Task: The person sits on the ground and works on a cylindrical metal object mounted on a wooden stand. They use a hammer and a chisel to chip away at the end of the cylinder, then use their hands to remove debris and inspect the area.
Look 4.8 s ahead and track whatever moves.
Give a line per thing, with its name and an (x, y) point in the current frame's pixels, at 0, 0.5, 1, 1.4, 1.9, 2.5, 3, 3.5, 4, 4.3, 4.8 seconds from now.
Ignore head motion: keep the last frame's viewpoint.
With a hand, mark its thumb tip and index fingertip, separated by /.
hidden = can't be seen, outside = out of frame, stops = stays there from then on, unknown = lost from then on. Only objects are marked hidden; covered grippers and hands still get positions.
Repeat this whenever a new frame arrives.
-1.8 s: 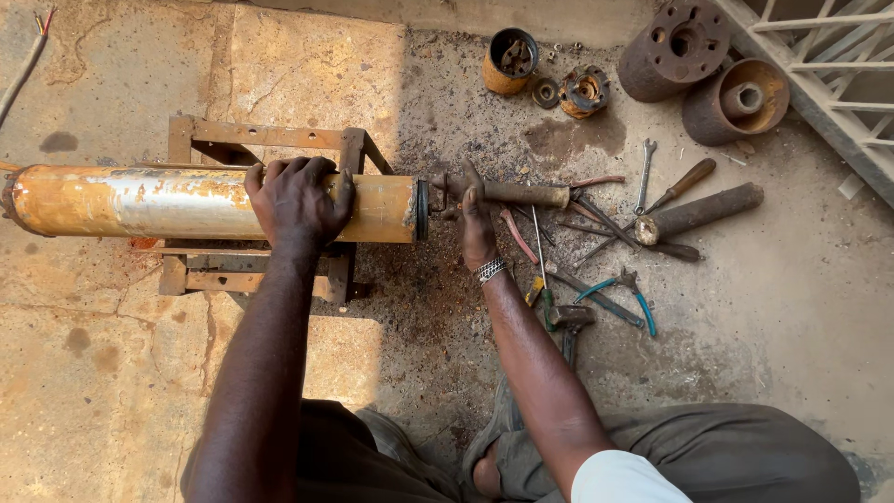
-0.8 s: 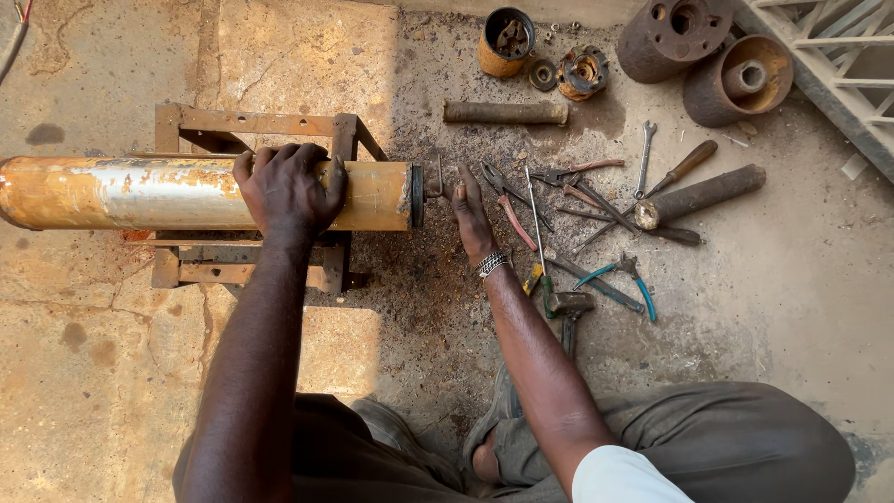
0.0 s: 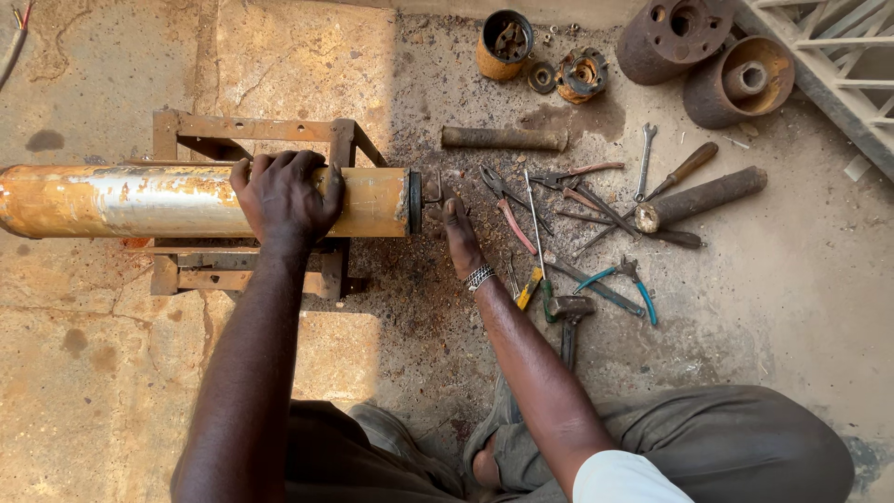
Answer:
right hand: (453, 195)/(440, 176) (462, 191)/(450, 171) (468, 183)/(449, 162) (461, 192)/(460, 168) (459, 184)/(450, 174) (441, 194)/(442, 191) (442, 209)/(439, 209) (358, 291)/(361, 285) (373, 280)/(376, 278) (360, 283)/(360, 283) (373, 287)/(374, 284)

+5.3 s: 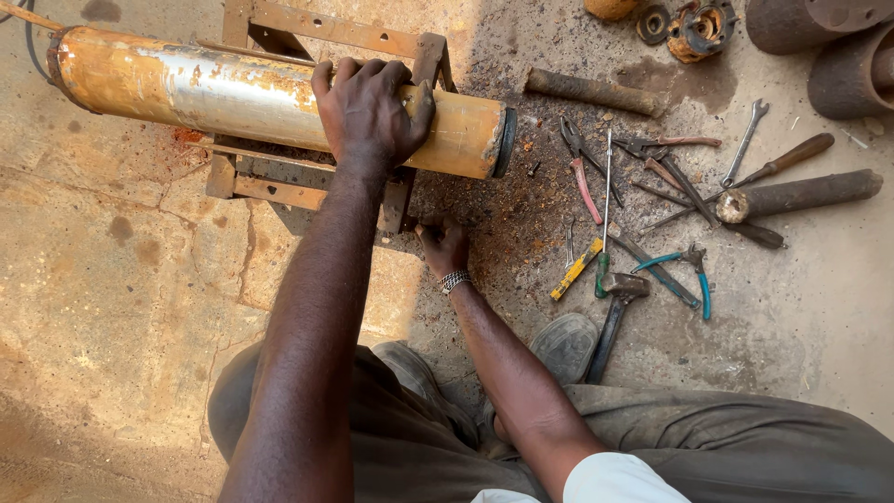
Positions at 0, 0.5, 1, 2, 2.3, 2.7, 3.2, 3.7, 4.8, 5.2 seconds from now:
yellow metal cylinder: (282, 102) (279, 98) (278, 98) (277, 89) (261, 87) (292, 112) (333, 139) (357, 126) (332, 123) (316, 117)
hex key: hidden hidden hidden hidden hidden (497, 220) hidden hidden (496, 177) (483, 194)
left hand: (421, 86)/(394, 79) (421, 86)/(394, 75) (418, 82)/(394, 78) (420, 77)/(396, 69) (415, 72)/(387, 64) (408, 87)/(377, 39) (460, 185)/(490, 135) (474, 187)/(509, 119) (444, 197)/(476, 105) (442, 197)/(472, 100)
right hand: (417, 229)/(423, 227) (415, 222)/(417, 221) (463, 212)/(467, 207) (569, 147)/(580, 143) (688, 52)/(704, 49) (492, 188)/(484, 183) (519, 143)/(488, 114) (516, 152)/(474, 118) (499, 168)/(498, 167) (495, 164)/(495, 165)

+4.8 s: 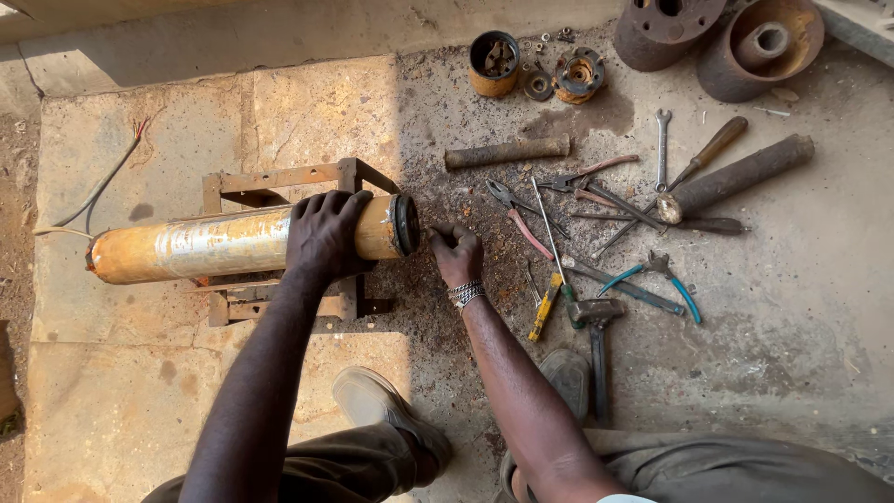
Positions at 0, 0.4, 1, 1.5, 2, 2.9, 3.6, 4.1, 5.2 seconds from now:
yellow metal cylinder: (251, 242) (240, 241) (233, 236) (227, 243) (223, 246) (219, 240) (231, 249) (251, 260) (248, 244)
hex key: (433, 240) (427, 258) (427, 250) (431, 252) (438, 254) (431, 248) (440, 234) hidden hidden
left hand: (371, 271)/(369, 192) (368, 272)/(364, 190) (362, 261)/(357, 187) (360, 258)/(356, 193) (362, 267)/(359, 194) (364, 261)/(358, 192) (374, 277)/(369, 191) (373, 283)/(347, 187) (369, 272)/(343, 206)
right hand: (432, 232)/(433, 231) (428, 230)/(430, 231) (421, 221)/(423, 222) (424, 224)/(427, 228) (433, 221)/(437, 218) (429, 231)/(429, 234) (439, 230)/(439, 236) (434, 253)/(442, 241) (437, 238)/(446, 240)

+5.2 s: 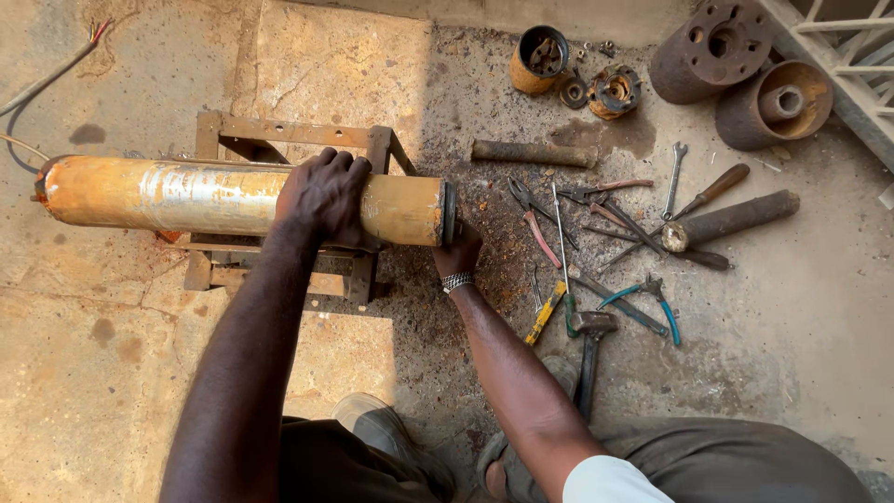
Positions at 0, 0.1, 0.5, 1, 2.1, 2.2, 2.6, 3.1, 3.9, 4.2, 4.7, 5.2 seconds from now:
hex key: hidden hidden hidden (465, 166) (461, 229) (460, 242) hidden hidden hidden (459, 233) (471, 198) (453, 230)
left hand: (379, 251)/(359, 176) (378, 249)/(358, 176) (381, 242)/(361, 173) (371, 233)/(360, 176) (378, 249)/(361, 170) (378, 251)/(363, 171) (380, 253)/(356, 175) (379, 249)/(363, 177) (379, 254)/(365, 177) (367, 251)/(361, 176) stops
right hand: (433, 225)/(441, 228) (450, 226)/(454, 222) (496, 201)/(467, 186) (507, 128)/(425, 59) (451, 244)/(453, 261) (467, 237)/(462, 247) (486, 174)/(443, 173) (422, 254)/(426, 163) (440, 211)/(393, 144) (481, 233)/(491, 201) (479, 161)/(423, 104) (493, 205)/(480, 190)

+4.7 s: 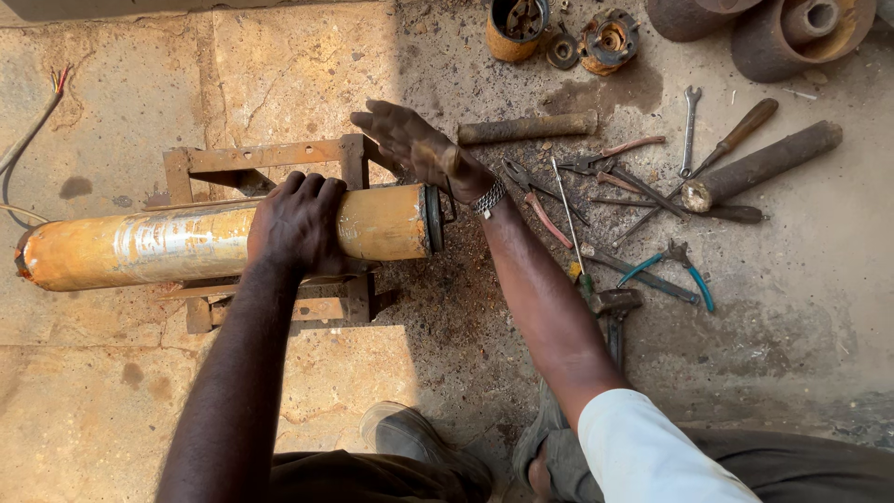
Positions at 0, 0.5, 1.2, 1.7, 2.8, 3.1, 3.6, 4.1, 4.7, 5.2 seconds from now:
hex key: (453, 201) (451, 224) (457, 224) (463, 224) (455, 222) (457, 209) (450, 202) (462, 220) (465, 207) (469, 224)
right hand: (452, 161)/(382, 107) (488, 192)/(473, 174) (447, 259)/(390, 176) (468, 253)/(452, 263) (484, 241)/(478, 192) (478, 211)/(471, 193) (440, 159)/(427, 148) (471, 200)/(475, 182) (475, 187)/(448, 216) (496, 237)/(473, 223)

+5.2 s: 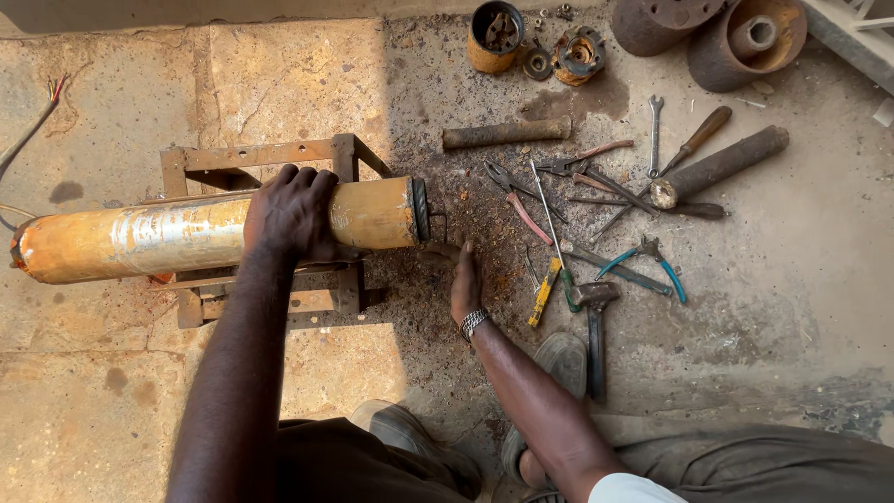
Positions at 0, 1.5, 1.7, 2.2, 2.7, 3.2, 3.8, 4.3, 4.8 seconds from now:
hex key: (446, 228) (441, 180) (448, 237) (447, 212) (439, 180) (444, 221) hidden hidden hidden
right hand: (471, 239)/(449, 228) (472, 183)/(442, 180) (478, 202)/(450, 222) (471, 194)/(454, 176) (469, 200)/(456, 171) (437, 222)/(435, 216) (436, 210)/(434, 208) (494, 224)/(498, 224) (533, 228)/(526, 219)

